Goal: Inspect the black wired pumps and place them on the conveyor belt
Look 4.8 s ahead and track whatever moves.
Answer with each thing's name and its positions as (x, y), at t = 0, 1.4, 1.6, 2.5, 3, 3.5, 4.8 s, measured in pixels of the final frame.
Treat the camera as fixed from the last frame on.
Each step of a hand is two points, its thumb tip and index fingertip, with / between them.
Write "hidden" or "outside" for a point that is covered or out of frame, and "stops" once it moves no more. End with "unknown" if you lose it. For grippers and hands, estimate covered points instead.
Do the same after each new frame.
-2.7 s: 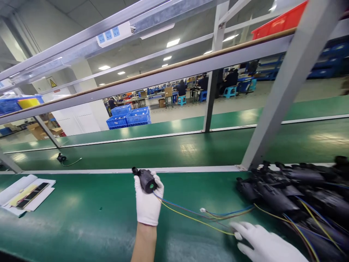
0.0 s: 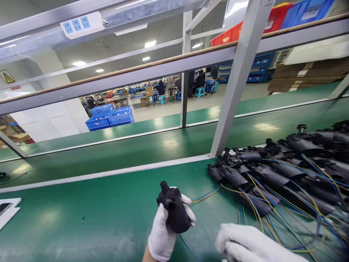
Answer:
black wired pump: (174, 208) (182, 213) (182, 214) (153, 115) (159, 137) (120, 154) (120, 154)
left hand: (166, 200)/(177, 192) (198, 230)/(156, 189) (198, 232)/(157, 190) (148, 192)/(141, 182) unknown

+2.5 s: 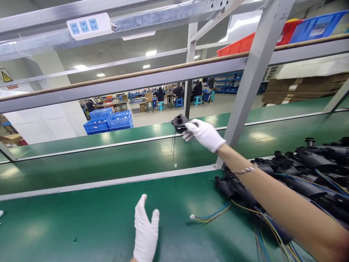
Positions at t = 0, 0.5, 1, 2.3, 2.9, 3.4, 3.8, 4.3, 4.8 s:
black wired pump: (181, 124) (176, 150) (132, 172) stops
black wired pump: hidden hidden hidden (200, 208) (196, 213) (212, 235) (224, 255) (225, 252) (225, 251)
right hand: (186, 124)/(182, 133) (154, 162)/(156, 160) (251, 179)/(250, 175) unknown

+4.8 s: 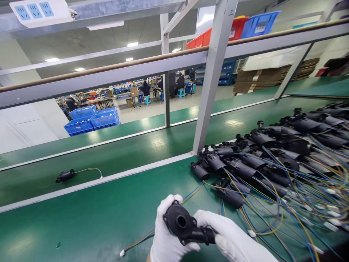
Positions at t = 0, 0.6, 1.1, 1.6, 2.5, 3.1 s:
black wired pump: (183, 224) (183, 222) (183, 220) (183, 218) (173, 159) (170, 145)
left hand: (197, 261)/(169, 200) (196, 257)/(170, 199) (194, 253)/(172, 198) (197, 245)/(173, 197) (137, 196)/(130, 184) (149, 197)/(145, 188)
right hand: (209, 240)/(201, 245) (209, 237)/(198, 241) (207, 233)/(197, 236) (198, 231)/(195, 233) unknown

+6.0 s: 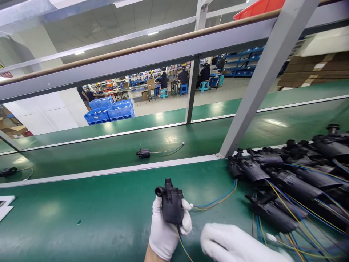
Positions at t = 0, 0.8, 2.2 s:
black wired pump: (171, 203) (194, 219) (209, 173)
left hand: (159, 192)/(186, 202) (208, 234)/(168, 186) (151, 190)/(139, 179)

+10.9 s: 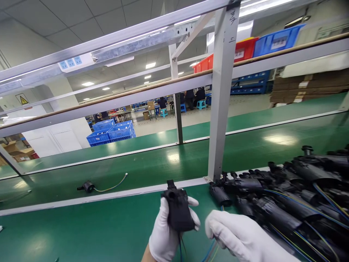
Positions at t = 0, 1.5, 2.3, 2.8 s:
black wired pump: (178, 208) (187, 211) (191, 217) (181, 158)
left hand: (166, 196)/(189, 197) (199, 227)/(161, 180) (144, 193)/(130, 172) (124, 189)/(117, 172)
right hand: (207, 223)/(215, 242) (192, 210)/(201, 222) (205, 224)/(195, 218) (189, 149)/(191, 159)

